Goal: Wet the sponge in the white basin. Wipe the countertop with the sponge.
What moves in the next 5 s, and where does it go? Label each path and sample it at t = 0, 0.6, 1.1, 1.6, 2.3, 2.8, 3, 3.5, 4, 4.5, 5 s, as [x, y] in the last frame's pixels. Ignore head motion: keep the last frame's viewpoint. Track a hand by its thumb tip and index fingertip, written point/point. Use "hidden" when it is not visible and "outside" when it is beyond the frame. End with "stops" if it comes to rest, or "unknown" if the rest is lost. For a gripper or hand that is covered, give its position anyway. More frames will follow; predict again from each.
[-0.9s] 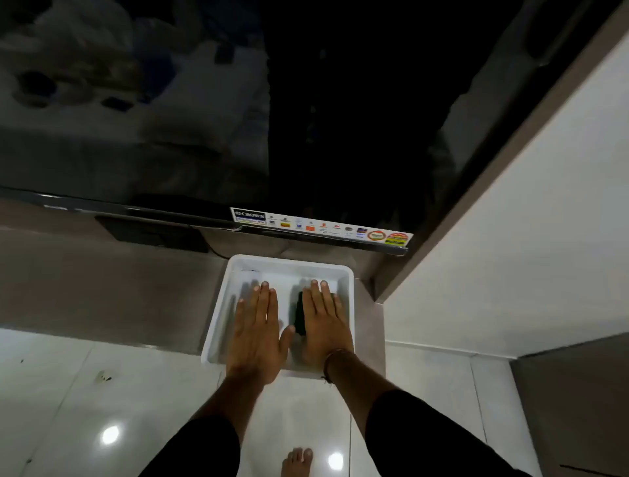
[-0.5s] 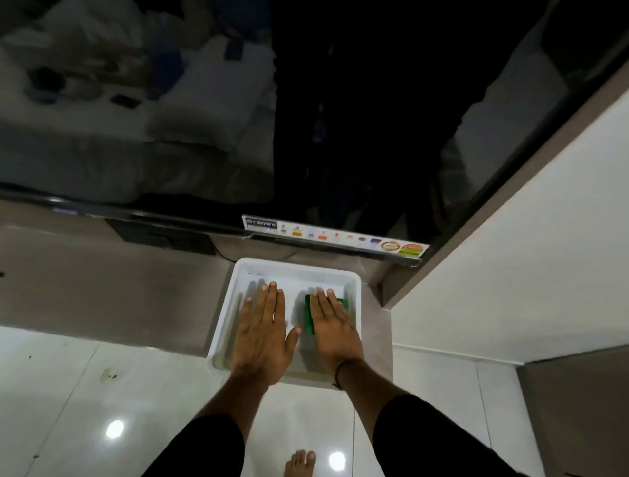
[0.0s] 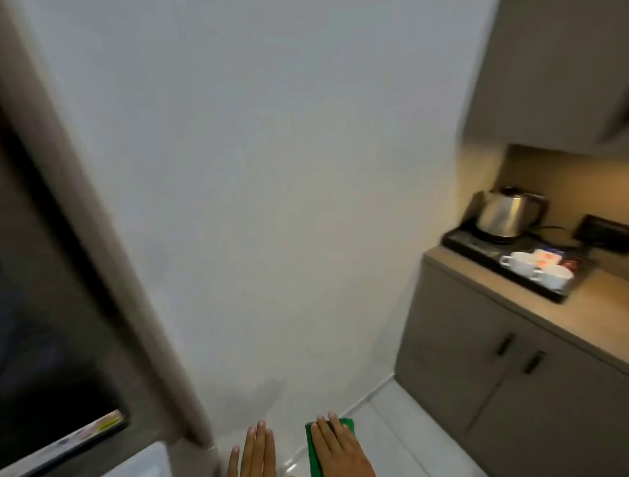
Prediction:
green sponge: [324, 443] outside outside outside outside outside outside outside outside outside outside
left hand: [317, 432]/[304, 406] outside/[590, 369] [628, 327]/[612, 301] [618, 327]/[609, 308] stops
right hand: [330, 442]/[333, 446] outside outside outside outside outside outside outside outside outside outside

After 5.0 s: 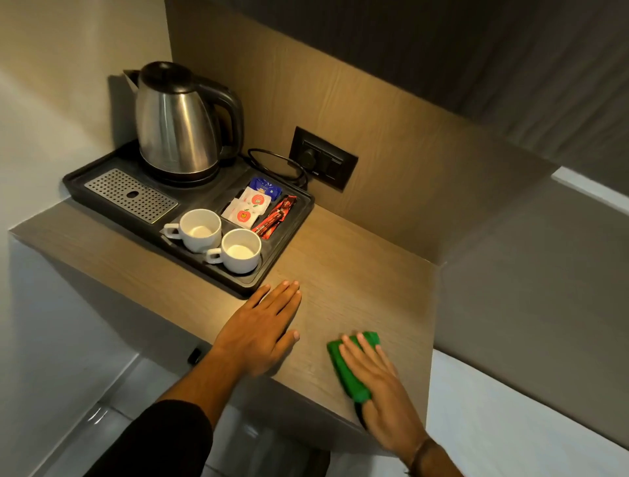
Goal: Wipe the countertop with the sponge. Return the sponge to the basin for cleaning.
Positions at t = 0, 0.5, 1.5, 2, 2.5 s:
green sponge: [352, 364] [381, 379] outside hidden hidden
left hand: [298, 328]/[299, 288] [296, 329]/[297, 290] outside unknown
right hand: [369, 378]/[351, 333] [387, 413]/[379, 352] outside unknown

